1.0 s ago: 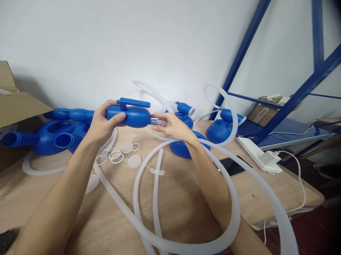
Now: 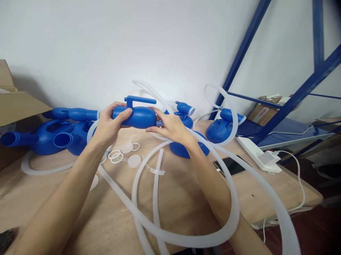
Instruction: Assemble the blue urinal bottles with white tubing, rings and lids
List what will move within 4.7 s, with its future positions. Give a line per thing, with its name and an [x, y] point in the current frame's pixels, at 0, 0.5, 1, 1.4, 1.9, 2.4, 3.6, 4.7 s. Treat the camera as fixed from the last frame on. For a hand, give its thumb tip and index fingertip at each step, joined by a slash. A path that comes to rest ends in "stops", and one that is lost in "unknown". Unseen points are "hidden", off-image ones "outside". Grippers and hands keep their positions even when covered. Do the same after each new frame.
blue urinal receiver with handle: [137, 116] [134, 114] [127, 117] [130, 119] [135, 118] [140, 114] [149, 114] hidden
white corrugated tube with connector cap: [274, 197] [272, 198] [263, 195] [266, 195] [272, 197] [270, 194] [277, 196] [282, 198]
left hand: [133, 109]/[129, 108] [128, 103]/[126, 107] [121, 112]/[117, 107] [122, 118]/[117, 107] [127, 123]/[123, 105] [138, 121]/[133, 104] [143, 122]/[140, 117] unknown
right hand: [144, 130]/[147, 107] [144, 125]/[148, 106] [149, 129]/[143, 107] [155, 127]/[144, 108] [164, 124]/[150, 109] [158, 116]/[162, 127] [165, 110]/[181, 117] [166, 107]/[174, 126]

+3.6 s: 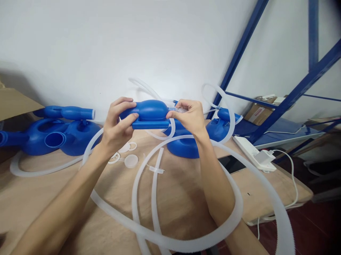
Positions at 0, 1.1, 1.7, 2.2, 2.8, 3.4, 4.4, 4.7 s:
blue urinal receiver with handle: [146, 113] hidden [158, 121] [151, 118] [196, 130] [191, 132] [194, 126] [194, 126]
white corrugated tube with connector cap: [274, 197] [287, 203] hidden [295, 203] [318, 211] [305, 209] stops
long white corrugated tube with cap: [186, 245] [186, 245] [186, 245] [186, 245] [186, 245] [186, 245] [173, 241] [174, 242]
right hand: [162, 109]/[178, 116] [163, 106]/[172, 125] [182, 91]/[184, 114] [200, 88]/[199, 110] [190, 120]/[193, 128] [188, 129]/[192, 133] [192, 140]/[188, 130] unknown

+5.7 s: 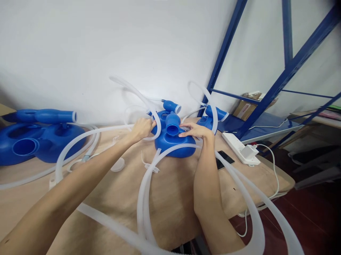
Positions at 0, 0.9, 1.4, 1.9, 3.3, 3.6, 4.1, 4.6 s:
long white corrugated tube with cap: [147, 247] [125, 249] [84, 244] [87, 247] outside outside outside outside
left hand: [155, 123]/[151, 126] [153, 119]/[152, 124] [145, 112]/[146, 115] [158, 122]/[148, 128] [159, 127]/[151, 133] [157, 131]/[150, 135] [153, 134]/[151, 135] [151, 135]/[150, 136]

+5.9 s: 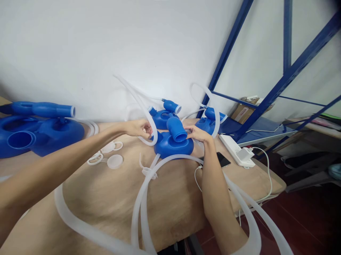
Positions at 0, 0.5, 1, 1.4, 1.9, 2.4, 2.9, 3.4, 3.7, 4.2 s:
long white corrugated tube with cap: [125, 248] [124, 250] [124, 251] [133, 254] [149, 252] outside outside stops
left hand: [148, 137]/[149, 137] [148, 140]/[148, 136] [144, 140]/[148, 139] [150, 139]/[146, 140] [154, 135]/[145, 137] [158, 127]/[153, 130] [157, 134]/[157, 128] [153, 139]/[155, 129] [147, 140]/[155, 130] [136, 140]/[143, 127]

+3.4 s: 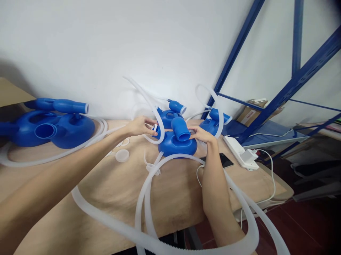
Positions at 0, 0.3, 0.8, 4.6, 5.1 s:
white corrugated tube with connector cap: [257, 210] [257, 210] [257, 210] hidden [25, 165]
long white corrugated tube with cap: [157, 246] [156, 246] [155, 246] hidden [149, 188]
left hand: [158, 136]/[160, 127] [153, 137]/[160, 128] [142, 136]/[149, 125] unknown
right hand: [185, 139]/[180, 131] [185, 140]/[180, 132] [185, 139]/[180, 131] [218, 165]/[202, 171] unknown

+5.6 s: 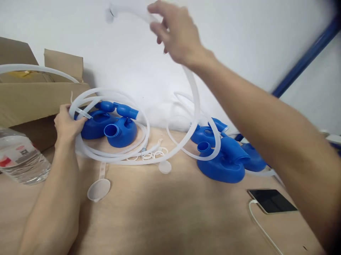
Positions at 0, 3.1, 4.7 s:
long white corrugated tube with cap: [173, 152] [101, 170] [101, 170]
white lid with strap: [99, 189] [114, 199] [162, 187]
white plastic rings: [149, 156] [162, 167] [178, 167]
left hand: [91, 117]/[74, 106] [112, 224]/[125, 196] [170, 165]/[173, 157]
right hand: [157, 22]/[154, 13] [164, 173]/[161, 157] [225, 169]/[222, 160]

